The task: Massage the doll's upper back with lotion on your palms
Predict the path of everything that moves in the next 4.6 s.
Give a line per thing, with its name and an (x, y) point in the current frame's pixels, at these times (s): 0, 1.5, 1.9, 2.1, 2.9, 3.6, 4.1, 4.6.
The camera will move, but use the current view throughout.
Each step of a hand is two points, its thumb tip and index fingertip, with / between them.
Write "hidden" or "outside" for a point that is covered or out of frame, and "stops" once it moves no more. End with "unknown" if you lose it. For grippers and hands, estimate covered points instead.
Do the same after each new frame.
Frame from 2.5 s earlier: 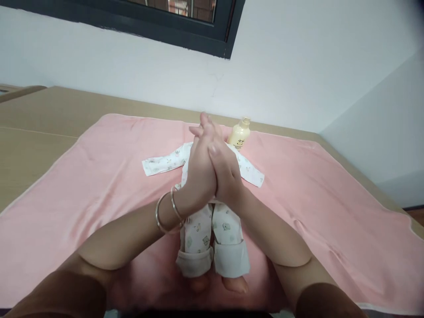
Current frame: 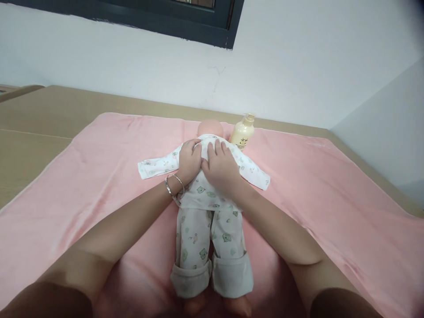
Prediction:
left hand: (198, 145)/(203, 142) (206, 148)/(205, 146) (205, 145)/(205, 149) stops
right hand: (204, 158)/(209, 143) (216, 145)/(217, 145) (211, 150)/(211, 142) (207, 156)/(206, 142) (210, 149)/(211, 142) (209, 152)/(214, 141) stops

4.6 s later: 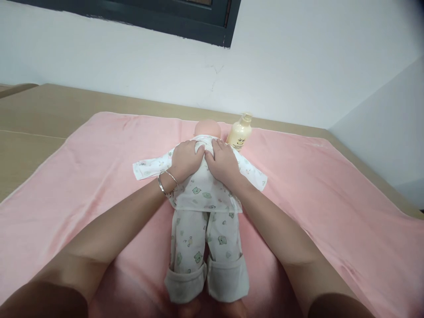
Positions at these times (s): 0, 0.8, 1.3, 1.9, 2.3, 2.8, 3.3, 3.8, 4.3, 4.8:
right hand: (208, 151)/(212, 140) (210, 149)/(215, 140) (210, 150)/(215, 147) (209, 155)/(214, 146) (210, 147)/(213, 145) (209, 154)/(211, 146) (209, 150)/(213, 144) (208, 151)/(208, 137) (211, 149)/(209, 133) (210, 150)/(204, 135)

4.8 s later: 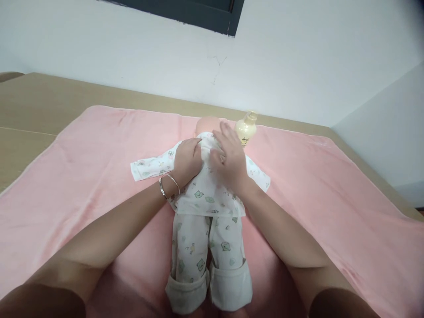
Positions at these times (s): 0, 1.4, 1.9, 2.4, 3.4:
left hand: (198, 146)/(204, 142) (201, 147)/(206, 151) (197, 148)/(202, 142) (204, 141)/(209, 136) (203, 102)/(217, 106)
right hand: (213, 150)/(207, 134) (205, 167)/(194, 160) unknown

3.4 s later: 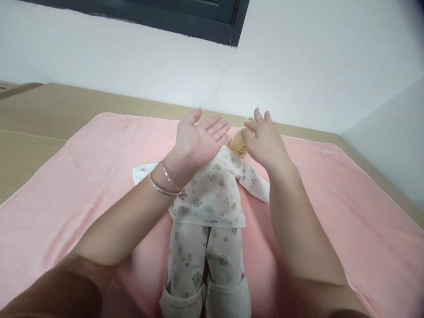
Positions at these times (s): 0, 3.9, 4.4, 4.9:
right hand: (241, 131)/(235, 129) outside/(131, 238) (175, 255)/(184, 159) (171, 248)/(180, 159)

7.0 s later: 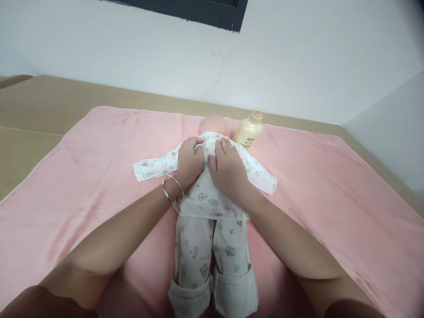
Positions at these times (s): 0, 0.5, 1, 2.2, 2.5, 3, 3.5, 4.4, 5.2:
left hand: (198, 149)/(205, 145) (199, 149)/(205, 144) (198, 149)/(205, 145) (205, 146)/(206, 152) (209, 153)/(208, 159) (211, 157)/(210, 159) (207, 147)/(205, 153) stops
right hand: (213, 154)/(217, 141) (213, 150)/(220, 138) (209, 157)/(206, 144) (216, 150)/(217, 147) (216, 151)/(219, 146) (217, 149)/(218, 143) (214, 156)/(214, 153) (216, 148)/(219, 153) (215, 155)/(219, 151)

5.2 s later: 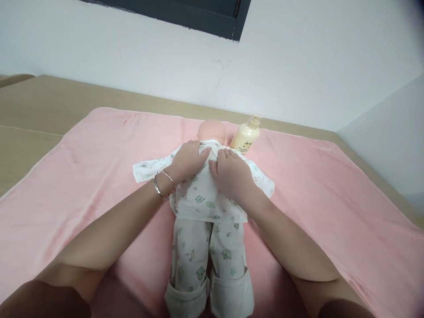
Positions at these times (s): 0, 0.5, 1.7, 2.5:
left hand: (208, 149)/(204, 153) (209, 158)/(206, 164) (208, 148)/(203, 155) (206, 149)/(205, 154)
right hand: (214, 159)/(218, 155) (215, 153)/(219, 147) (213, 156)/(214, 153) (213, 154)/(215, 145)

